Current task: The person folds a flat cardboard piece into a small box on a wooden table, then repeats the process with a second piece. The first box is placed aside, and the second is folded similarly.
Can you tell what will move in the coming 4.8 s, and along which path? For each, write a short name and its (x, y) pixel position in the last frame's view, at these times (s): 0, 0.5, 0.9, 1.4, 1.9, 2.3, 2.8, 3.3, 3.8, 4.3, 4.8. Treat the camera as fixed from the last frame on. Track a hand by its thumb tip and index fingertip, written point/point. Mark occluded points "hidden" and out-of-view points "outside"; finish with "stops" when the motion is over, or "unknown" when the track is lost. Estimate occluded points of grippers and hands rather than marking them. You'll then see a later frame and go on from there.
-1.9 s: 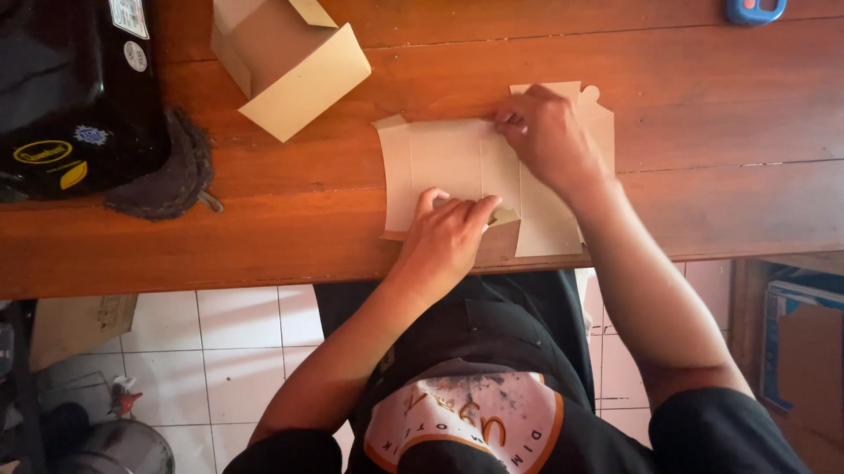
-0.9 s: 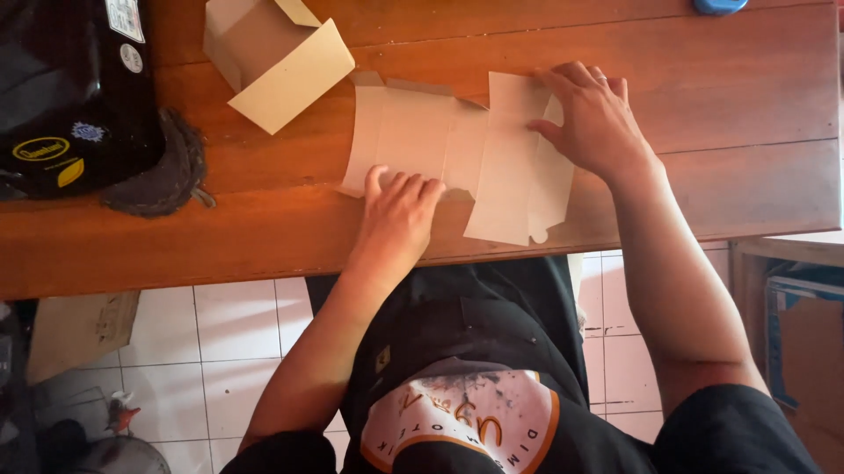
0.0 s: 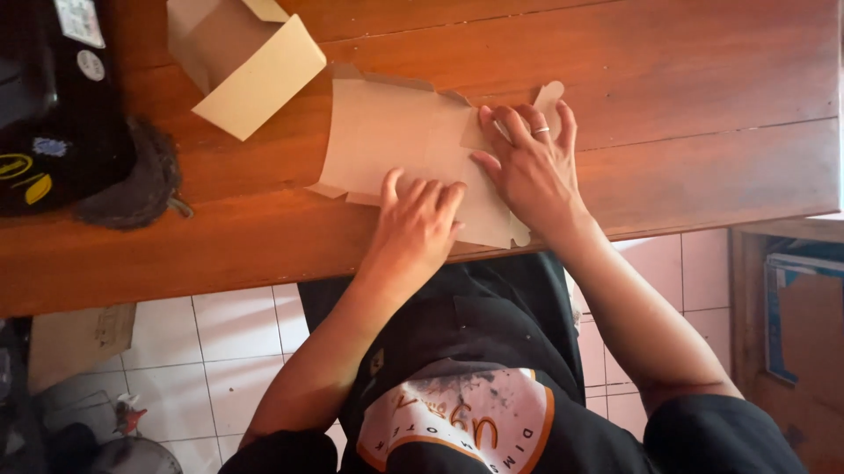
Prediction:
flat brown cardboard box blank: (446, 155) (447, 157) (447, 158) (444, 158) (446, 159) (451, 163) (441, 168) (440, 185) (442, 175) stops
left hand: (453, 224)/(461, 194) (444, 197)/(450, 207) (443, 198)/(451, 203) (451, 202)/(454, 202) (454, 202)/(453, 197) (456, 203)/(455, 201) (445, 217)/(448, 214) (488, 257)/(461, 224) (489, 240)/(488, 215) (483, 229)/(483, 184) (466, 226)/(480, 223)
right hand: (476, 155)/(485, 113) (554, 133)/(554, 78) (543, 132)/(545, 86) (542, 133)/(557, 87) (556, 136)/(558, 135) (523, 173)/(548, 138) (519, 218)/(541, 179) (503, 251)/(493, 239) (502, 223)/(541, 170) (506, 277)/(536, 205) (522, 239)/(522, 232)

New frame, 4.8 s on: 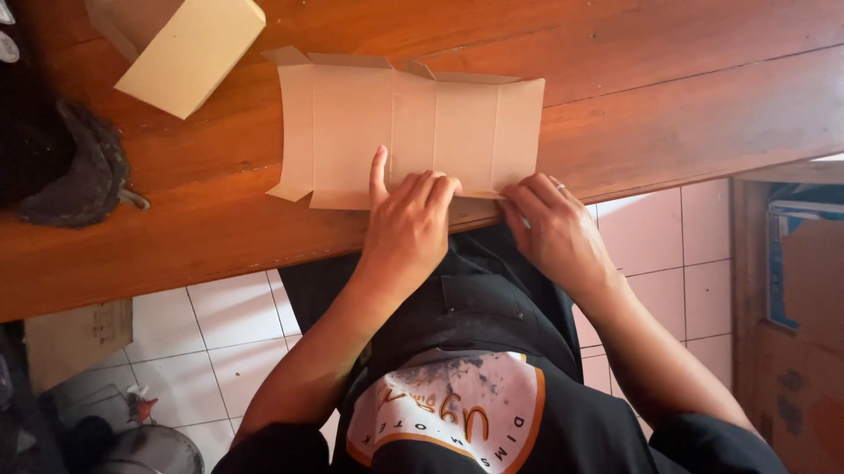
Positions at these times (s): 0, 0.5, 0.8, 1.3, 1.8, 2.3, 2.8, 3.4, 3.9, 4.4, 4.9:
flat brown cardboard box blank: (409, 136) (408, 135) (408, 136) (438, 96) (455, 95) (460, 92) (457, 76) (445, 74) (445, 89) (443, 135) (438, 124)
left hand: (440, 197)/(453, 193) (446, 214)/(448, 217) (446, 210)/(449, 216) (402, 183)/(415, 157) (418, 208)/(420, 198) (400, 201)/(412, 176) (432, 161)/(393, 138) (443, 156)/(411, 145) (374, 190)/(385, 177) (380, 184)/(405, 181) (395, 212)/(396, 180)
right hand: (503, 205)/(502, 198) (513, 193)/(552, 168) (540, 209)/(570, 163) (526, 113)/(562, 123) (530, 139)/(558, 83) (515, 221)/(506, 184) (504, 156)/(530, 125) (483, 166)/(524, 104) (533, 176)/(526, 183) (528, 261)/(523, 220) (551, 218)/(501, 157)

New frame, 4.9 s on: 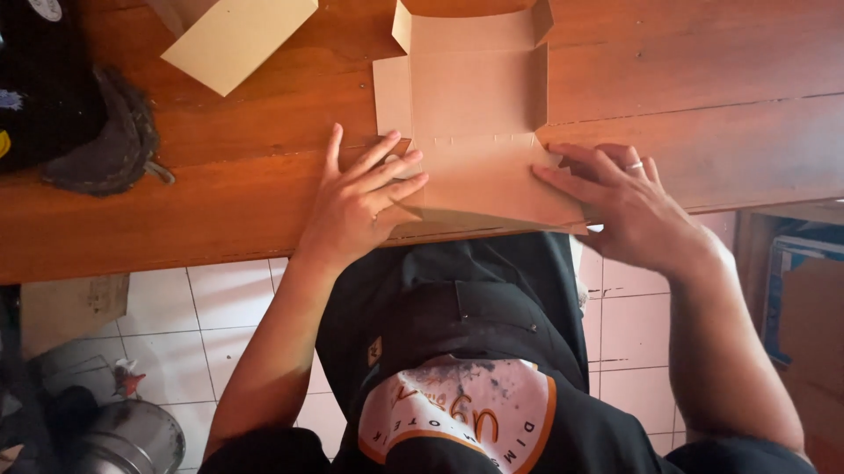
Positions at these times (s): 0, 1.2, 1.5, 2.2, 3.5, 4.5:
flat brown cardboard box blank: (477, 129) (482, 102) (479, 145) (463, 190) (458, 111) (469, 149)
left hand: (424, 213)/(429, 181) (436, 164)/(370, 109) (406, 179)/(355, 110) (398, 204)/(419, 202) (403, 176)/(343, 135) (388, 153)/(386, 117)
right hand: (578, 234)/(537, 168) (525, 191)/(579, 162) (541, 215)/(546, 202) (576, 272)/(520, 189) (524, 174)/(554, 173) (566, 156)/(577, 152)

